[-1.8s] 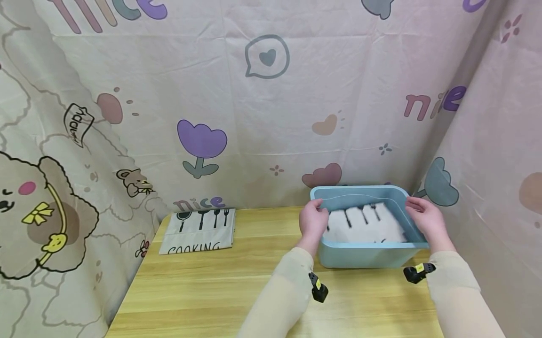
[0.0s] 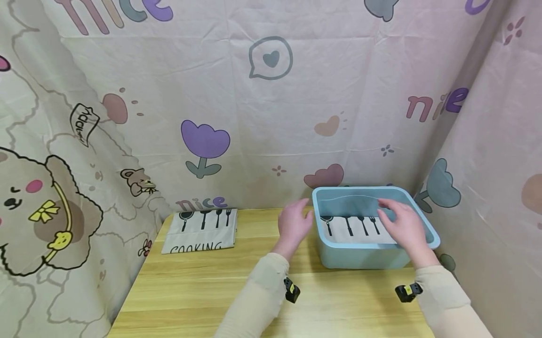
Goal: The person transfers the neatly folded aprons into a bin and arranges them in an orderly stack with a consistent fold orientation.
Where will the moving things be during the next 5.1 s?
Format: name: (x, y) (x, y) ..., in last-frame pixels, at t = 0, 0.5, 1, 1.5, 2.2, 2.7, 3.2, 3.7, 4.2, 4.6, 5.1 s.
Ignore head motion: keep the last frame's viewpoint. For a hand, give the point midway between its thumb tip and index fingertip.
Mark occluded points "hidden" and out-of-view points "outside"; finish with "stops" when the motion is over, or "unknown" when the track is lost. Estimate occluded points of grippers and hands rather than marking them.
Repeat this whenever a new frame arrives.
folded white apron with utensil print: (201, 231) (201, 231) (201, 231) (201, 231) (201, 231) (201, 231) (201, 231) (202, 231) (208, 237) (212, 242) (218, 248)
left hand: (306, 206) (292, 209) (269, 217) (251, 227) (229, 234) (222, 237) (221, 242) (225, 250) (230, 257) (235, 263) (242, 270)
right hand: (377, 207) (360, 208) (348, 213) (335, 222) (317, 225) (313, 224) (312, 223) (310, 224) (296, 223) (287, 225) (282, 231)

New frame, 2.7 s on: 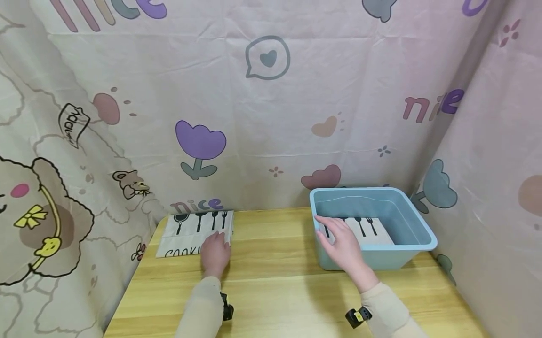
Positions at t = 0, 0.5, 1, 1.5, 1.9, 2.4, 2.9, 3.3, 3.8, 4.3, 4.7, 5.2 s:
folded white apron with utensil print: (196, 234) (196, 234) (197, 234) (204, 240) (208, 245) (214, 251) (226, 256) (239, 259) (248, 263) stops
left hand: (218, 240) (218, 245) (222, 253) (227, 260) (232, 266) (239, 273) (251, 281) (266, 283) (277, 286) (273, 277) (255, 266) (224, 261)
right hand: (311, 226) (310, 226) (309, 226) (294, 225) (285, 227) (280, 233) (283, 241) (286, 244) (291, 248) (292, 252) stops

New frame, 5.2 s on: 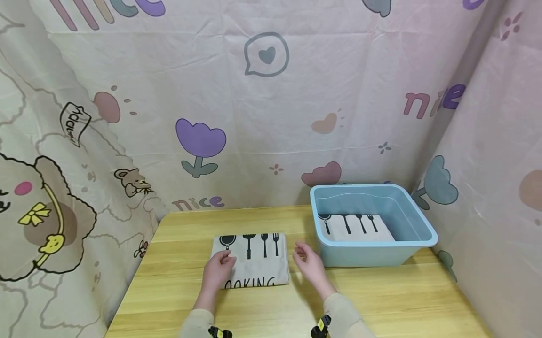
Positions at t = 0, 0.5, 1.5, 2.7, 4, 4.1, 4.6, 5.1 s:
left hand: (225, 257) (209, 257) (195, 255) (203, 257) (207, 254) stops

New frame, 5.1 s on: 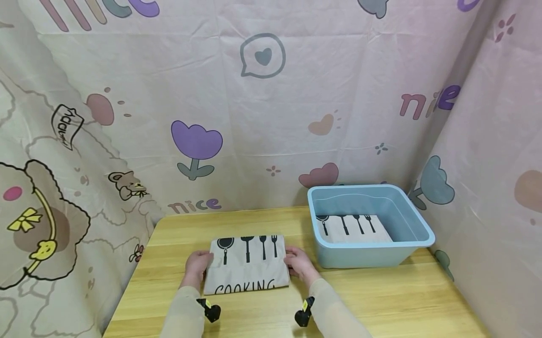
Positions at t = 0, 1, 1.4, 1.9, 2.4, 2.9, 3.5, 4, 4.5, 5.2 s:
folded white apron with utensil print: (247, 264) (247, 264) (245, 260) (244, 252) (242, 244) (241, 238) (243, 228) (257, 222) (276, 218) (304, 213)
left hand: (203, 257) (204, 259) (201, 254) (197, 245) (194, 238) (192, 230) (191, 221) (204, 213) (223, 207) (252, 203)
right hand: (278, 257) (278, 257) (278, 253) (278, 244) (278, 236) (278, 227) (282, 216) (298, 210) (318, 207) (347, 203)

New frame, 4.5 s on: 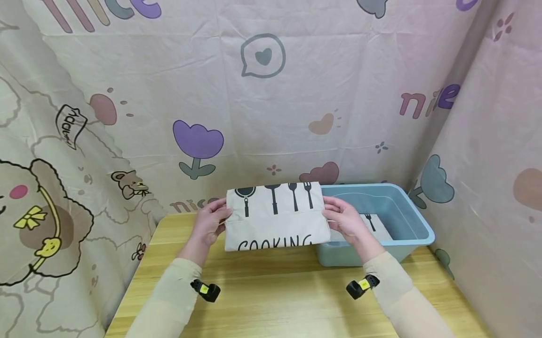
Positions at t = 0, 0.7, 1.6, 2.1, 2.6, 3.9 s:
folded white apron with utensil print: (276, 216) (304, 212) (342, 206) (357, 208) (365, 207) hidden
left hand: (224, 206) (252, 202) (289, 195) (306, 196) (314, 195) unknown
right hand: (318, 206) (347, 202) (381, 197) (395, 199) (402, 198) unknown

